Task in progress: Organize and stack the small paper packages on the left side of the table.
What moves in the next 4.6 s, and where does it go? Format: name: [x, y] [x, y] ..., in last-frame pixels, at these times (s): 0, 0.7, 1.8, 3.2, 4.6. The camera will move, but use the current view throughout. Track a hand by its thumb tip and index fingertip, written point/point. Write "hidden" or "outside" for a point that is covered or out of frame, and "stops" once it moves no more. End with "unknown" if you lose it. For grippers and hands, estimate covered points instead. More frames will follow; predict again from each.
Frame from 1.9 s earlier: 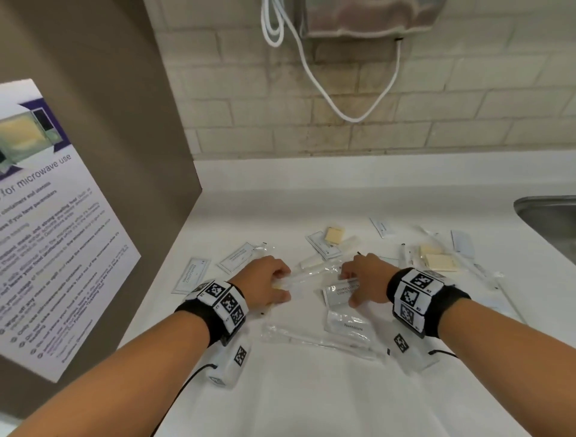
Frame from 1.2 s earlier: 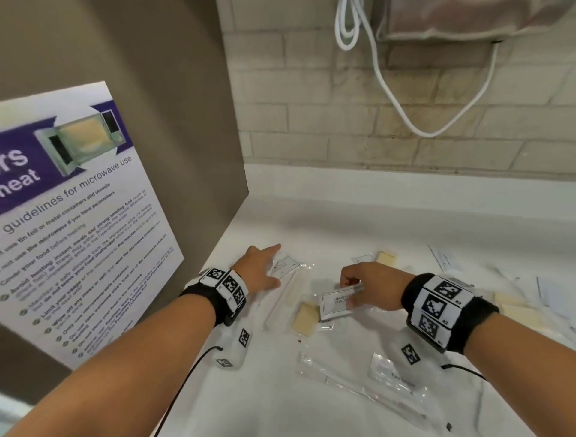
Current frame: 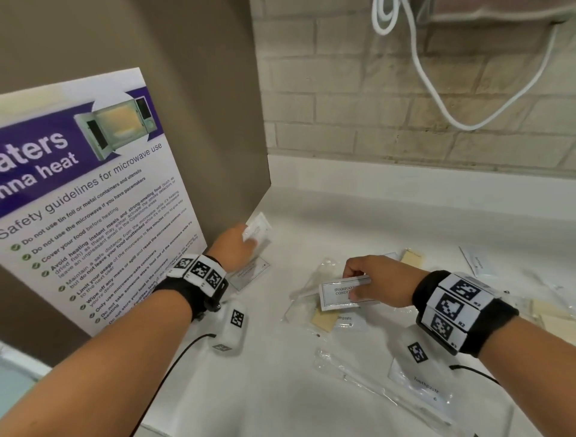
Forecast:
stack of white paper sachets: [342, 294] [358, 315] [494, 331] [469, 259] [493, 323]
white paper sachet: [257, 229] [285, 261] [398, 230] [423, 218] [454, 277]
left hand: [252, 237]/[250, 234] [280, 270]/[279, 267] [411, 240]/[400, 245] [440, 238]/[436, 235] [477, 302]/[466, 293]
right hand: [348, 293]/[346, 284] [367, 310]/[358, 299] [484, 345]/[487, 323] [486, 263]/[485, 261] [525, 395]/[529, 378]

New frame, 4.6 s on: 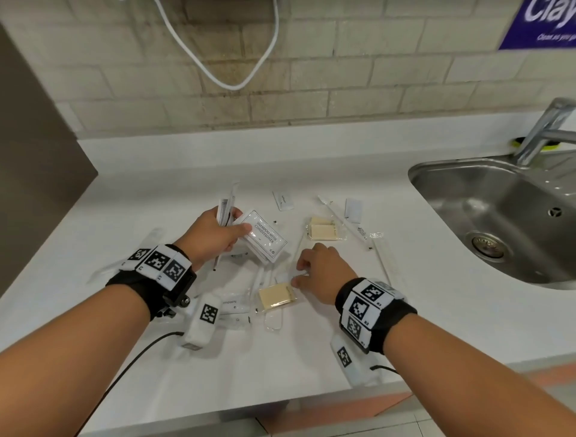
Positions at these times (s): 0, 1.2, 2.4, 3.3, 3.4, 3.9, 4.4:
stack of white paper sachets: [260, 236] [218, 230] [209, 192] [216, 199] [215, 197] [170, 170] [146, 170]
white paper sachet: [225, 209] [178, 190] hidden hidden hidden hidden hidden
left hand: [250, 225]/[243, 221] [186, 224]/[196, 209] [206, 210]/[209, 195] [200, 204]/[213, 179] [200, 201]/[210, 181] [164, 176]/[157, 176] [133, 171]/[134, 179]
right hand: [291, 278]/[299, 267] [233, 233]/[225, 224] [217, 207]/[215, 194] [224, 200]/[217, 189] [220, 198]/[217, 189] [175, 168]/[191, 167] [149, 168]/[159, 167]

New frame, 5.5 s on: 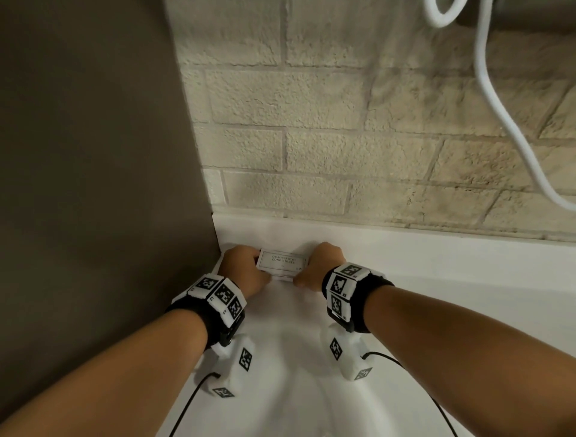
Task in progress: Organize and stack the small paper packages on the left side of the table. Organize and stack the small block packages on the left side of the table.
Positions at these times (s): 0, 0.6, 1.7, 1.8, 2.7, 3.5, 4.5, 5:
left hand: [269, 275]/[273, 267] [276, 336]/[267, 304] outside outside outside outside outside outside
right hand: [295, 280]/[309, 268] [318, 368]/[322, 326] outside outside outside outside outside outside

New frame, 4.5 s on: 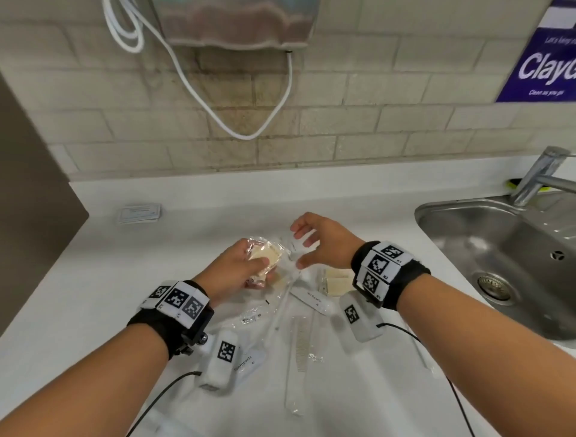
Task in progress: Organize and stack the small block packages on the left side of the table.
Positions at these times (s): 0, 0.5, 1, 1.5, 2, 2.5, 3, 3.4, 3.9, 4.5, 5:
wrapped yellow soap bars: [263, 259] [263, 248] [250, 257] [221, 259] [215, 265] [220, 250] [219, 242] [222, 248] [218, 242] stops
wrapped yellow soap bar: [271, 278] [271, 278] [271, 278] [271, 278] [259, 240] hidden hidden hidden hidden hidden hidden
wrapped yellow soap bar: [338, 282] [335, 279] [264, 260] hidden hidden hidden hidden hidden hidden hidden hidden
left hand: [266, 259]/[267, 248] [264, 250]/[265, 239] [248, 255]/[258, 244] [217, 260]/[215, 246] [210, 266]/[210, 256] [209, 236]/[219, 238] [214, 246]/[214, 231] [215, 257]/[218, 234] [210, 246]/[211, 229] [209, 245]/[209, 232] [211, 252]/[212, 232]
right hand: [294, 266]/[292, 233] [341, 292]/[333, 266] [271, 271]/[258, 233] [265, 272]/[261, 248] [257, 250]/[256, 234] [215, 251]/[229, 236] [224, 253]/[221, 234] [227, 252]/[225, 239] [228, 242]/[220, 230] [225, 241]/[219, 231] [230, 245]/[222, 237]

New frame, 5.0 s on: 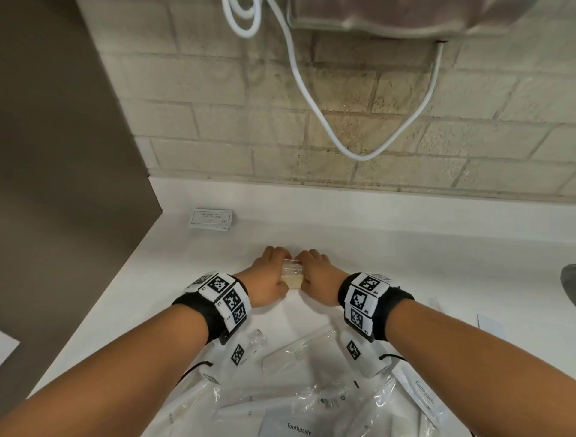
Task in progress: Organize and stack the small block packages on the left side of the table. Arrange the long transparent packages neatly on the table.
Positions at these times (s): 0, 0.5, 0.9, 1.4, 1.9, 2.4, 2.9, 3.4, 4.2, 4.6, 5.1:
wrapped yellow soap bars: [292, 276] [287, 265] [272, 228] stops
toothbrushes in long clear wrappers: [286, 403] [286, 403] [286, 403] [286, 403] [286, 403] [286, 403] [286, 403] [286, 403] [292, 360] [300, 325] [304, 319]
left hand: [284, 286]/[287, 259] [276, 268]/[273, 247] [262, 227]/[250, 220] [256, 219]/[249, 224] [266, 235]/[255, 227] [267, 236]/[258, 225] [267, 238]/[256, 217] [309, 365]/[298, 338] [286, 331]/[286, 333] [302, 320]/[306, 316] [307, 338]/[305, 308]
right hand: [306, 280]/[298, 266] [299, 267]/[298, 244] [280, 230]/[287, 228] [277, 222]/[285, 225] [277, 233]/[290, 224] [277, 236]/[289, 226] [288, 247]/[300, 223] [341, 411]/[333, 360] [337, 338]/[324, 334] [344, 291]/[334, 274] [399, 395]/[372, 367]

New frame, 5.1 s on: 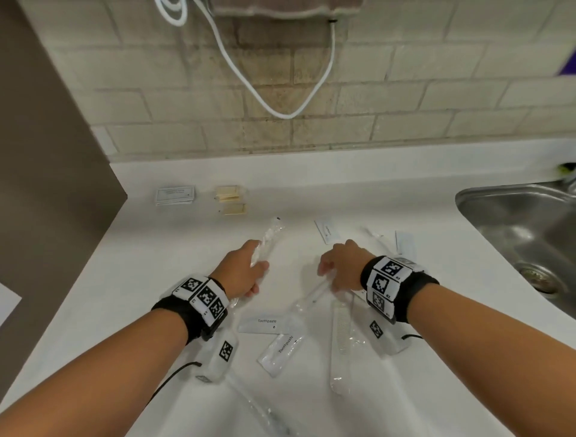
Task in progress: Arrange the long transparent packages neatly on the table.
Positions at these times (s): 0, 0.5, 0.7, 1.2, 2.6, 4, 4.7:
toothbrushes in long clear wrappers: [263, 250] [296, 244] [314, 246] [257, 271] [103, 269] [291, 209] [293, 217]
toothbrush in long clear wrapper: [261, 410] [261, 410] [261, 410] [261, 410] [195, 297] hidden hidden
left hand: [267, 261]/[263, 242] [303, 240]/[304, 234] [318, 249]/[318, 241] [260, 279]/[261, 278] [125, 290]/[119, 286] [297, 208]/[292, 222] [284, 212]/[263, 211]
right hand: [338, 285]/[318, 274] [316, 248]/[307, 238] [340, 247]/[342, 210] [374, 269]/[376, 251] [207, 300]/[213, 287] [297, 196]/[304, 198] [306, 200]/[319, 201]

